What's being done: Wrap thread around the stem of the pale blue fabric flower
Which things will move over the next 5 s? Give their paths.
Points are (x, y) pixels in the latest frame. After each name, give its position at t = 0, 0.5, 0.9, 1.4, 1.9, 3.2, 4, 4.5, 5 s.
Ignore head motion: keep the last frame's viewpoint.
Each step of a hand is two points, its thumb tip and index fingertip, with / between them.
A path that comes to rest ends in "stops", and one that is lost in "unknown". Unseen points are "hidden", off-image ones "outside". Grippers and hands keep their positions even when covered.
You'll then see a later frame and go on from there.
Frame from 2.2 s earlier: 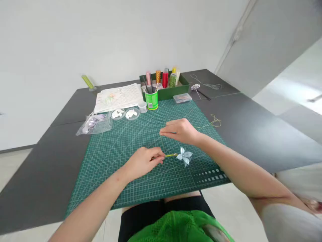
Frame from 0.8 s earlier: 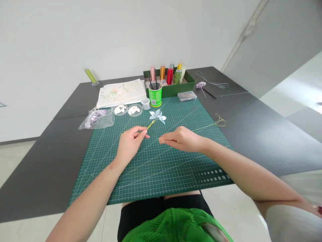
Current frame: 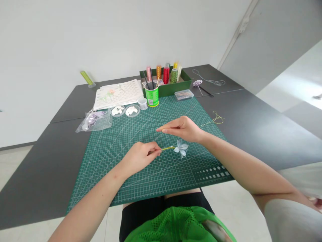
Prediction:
pale blue fabric flower with green stem: (179, 148) (181, 150) (167, 127) (149, 111) (151, 112) (179, 147) (174, 134) (149, 111) (157, 121)
thin green thread: (207, 123) (207, 123) (206, 123) (204, 125) (204, 125) (203, 125) (204, 127) (203, 129) (201, 126)
left hand: (160, 151)/(161, 155) (161, 152)/(161, 156) (150, 137)/(151, 140) (141, 128)/(144, 125) (145, 129)/(147, 126) (159, 150)/(159, 154) (154, 141)/(155, 141) (141, 127)/(143, 127) (148, 133)/(148, 134)
right hand: (161, 132)/(155, 132) (161, 130)/(155, 131) (161, 132)/(159, 134) (163, 125)/(159, 128) (160, 126)/(155, 117) (163, 136)/(154, 135) (160, 132)/(156, 132) (161, 137)/(158, 139) (165, 149)/(160, 149)

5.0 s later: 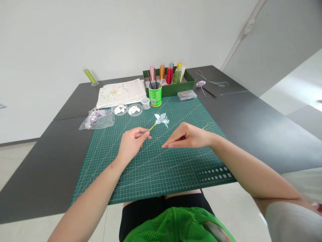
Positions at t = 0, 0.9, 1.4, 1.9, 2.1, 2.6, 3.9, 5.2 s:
pale blue fabric flower with green stem: (160, 120) (183, 149) (174, 132) (159, 115) (157, 115) (154, 111) (156, 114) (185, 152)
thin green thread: (204, 127) (207, 125) (206, 125) (193, 134) (193, 122) (202, 111) (209, 120) (216, 122)
left hand: (150, 133)/(151, 134) (164, 153)/(165, 157) (157, 140)/(157, 141) (150, 132)/(152, 129) (150, 130)/(151, 127) (147, 128)/(149, 125) (149, 129)/(150, 127) (164, 152)/(164, 155)
right hand: (168, 149)/(162, 149) (165, 134)/(160, 134) (167, 139)/(164, 140) (170, 121)/(164, 125) (182, 103)/(180, 111) (237, 94)/(234, 95) (161, 134)/(155, 134) (163, 132)/(162, 133)

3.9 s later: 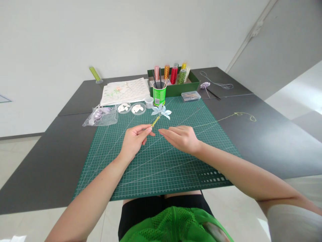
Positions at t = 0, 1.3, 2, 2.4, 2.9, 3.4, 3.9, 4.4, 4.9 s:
pale blue fabric flower with green stem: (160, 113) (188, 153) (161, 114) (161, 117) (174, 129) (189, 153) (189, 150) (160, 113) (160, 114)
thin green thread: (214, 122) (220, 124) (217, 124) (218, 124) (222, 123) (223, 123) (222, 124) (218, 125) (218, 125)
left hand: (153, 128)/(154, 126) (167, 152)/(166, 154) (152, 127)/(151, 125) (153, 129)/(152, 129) (160, 139)/(161, 142) (170, 155)/(169, 161) (169, 152)/(169, 156) (152, 127)/(151, 131) (153, 129)/(152, 132)
right hand: (164, 133)/(158, 133) (167, 131)/(165, 133) (165, 139)/(163, 142) (167, 138)/(166, 142) (174, 140)/(169, 143) (172, 138)/(170, 140) (167, 134)/(167, 137) (165, 136)/(162, 138) unknown

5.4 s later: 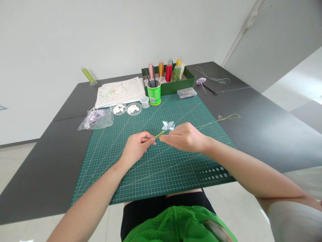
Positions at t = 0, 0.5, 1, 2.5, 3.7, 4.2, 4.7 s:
pale blue fabric flower with green stem: (167, 127) (183, 153) (182, 148) (165, 125) (185, 149) (163, 118) (154, 112)
thin green thread: (214, 122) (215, 122) (215, 122) (209, 126) (214, 124) (212, 125) (211, 125)
left hand: (155, 139)/(155, 142) (163, 156)/(163, 160) (162, 153)/(162, 158) (152, 136)/(155, 136) (166, 153)/(166, 157) (153, 134)/(153, 131) (146, 129)/(148, 126)
right hand: (165, 139)/(165, 141) (164, 138)/(162, 140) (161, 136)/(162, 139) (162, 146)/(158, 149) (164, 129)/(158, 129) (163, 135)/(160, 135) (165, 120)/(166, 123)

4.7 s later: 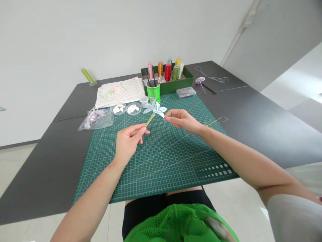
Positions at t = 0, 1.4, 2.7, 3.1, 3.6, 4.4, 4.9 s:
pale blue fabric flower with green stem: (154, 111) (165, 122) (165, 119) (153, 110) (153, 113) (184, 148) (179, 136)
thin green thread: (210, 123) (205, 124) (158, 136) (156, 134) (156, 137) (162, 140) (161, 135)
left hand: (146, 128)/(148, 125) (153, 135)/(155, 136) (151, 133)/(151, 135) (144, 127)/(144, 129) (144, 128)/(144, 131) (164, 152)/(164, 157) (160, 144)/(161, 146)
right hand: (165, 119)/(166, 122) (163, 138)/(158, 142) (163, 133)/(162, 135) (166, 141)/(162, 142) (170, 145)/(165, 147) (164, 131)/(158, 130) (164, 130)/(160, 131)

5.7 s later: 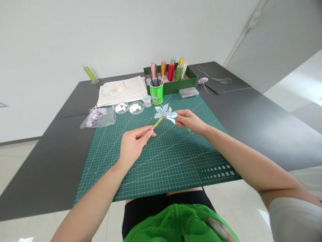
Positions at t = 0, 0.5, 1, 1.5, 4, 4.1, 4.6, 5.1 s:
pale blue fabric flower with green stem: (164, 115) (165, 116) (163, 116) (180, 144) (149, 103) (151, 105) (164, 113) (166, 114)
thin green thread: (188, 130) (191, 125) (187, 126) (163, 138) (202, 121) (199, 122) (199, 122) (214, 123)
left hand: (153, 131)/(155, 127) (154, 131)/(156, 127) (153, 131)/(154, 129) (163, 147)/(164, 150) (140, 122)/(141, 116) (143, 124)/(143, 118) (152, 130)/(154, 124) (154, 131)/(157, 126)
right hand: (170, 116)/(169, 122) (162, 130)/(153, 126) (164, 141)/(158, 141) (171, 135)/(160, 135) (245, 85)/(239, 88) (236, 87)/(231, 86) (160, 128)/(151, 123) (159, 139)/(155, 135)

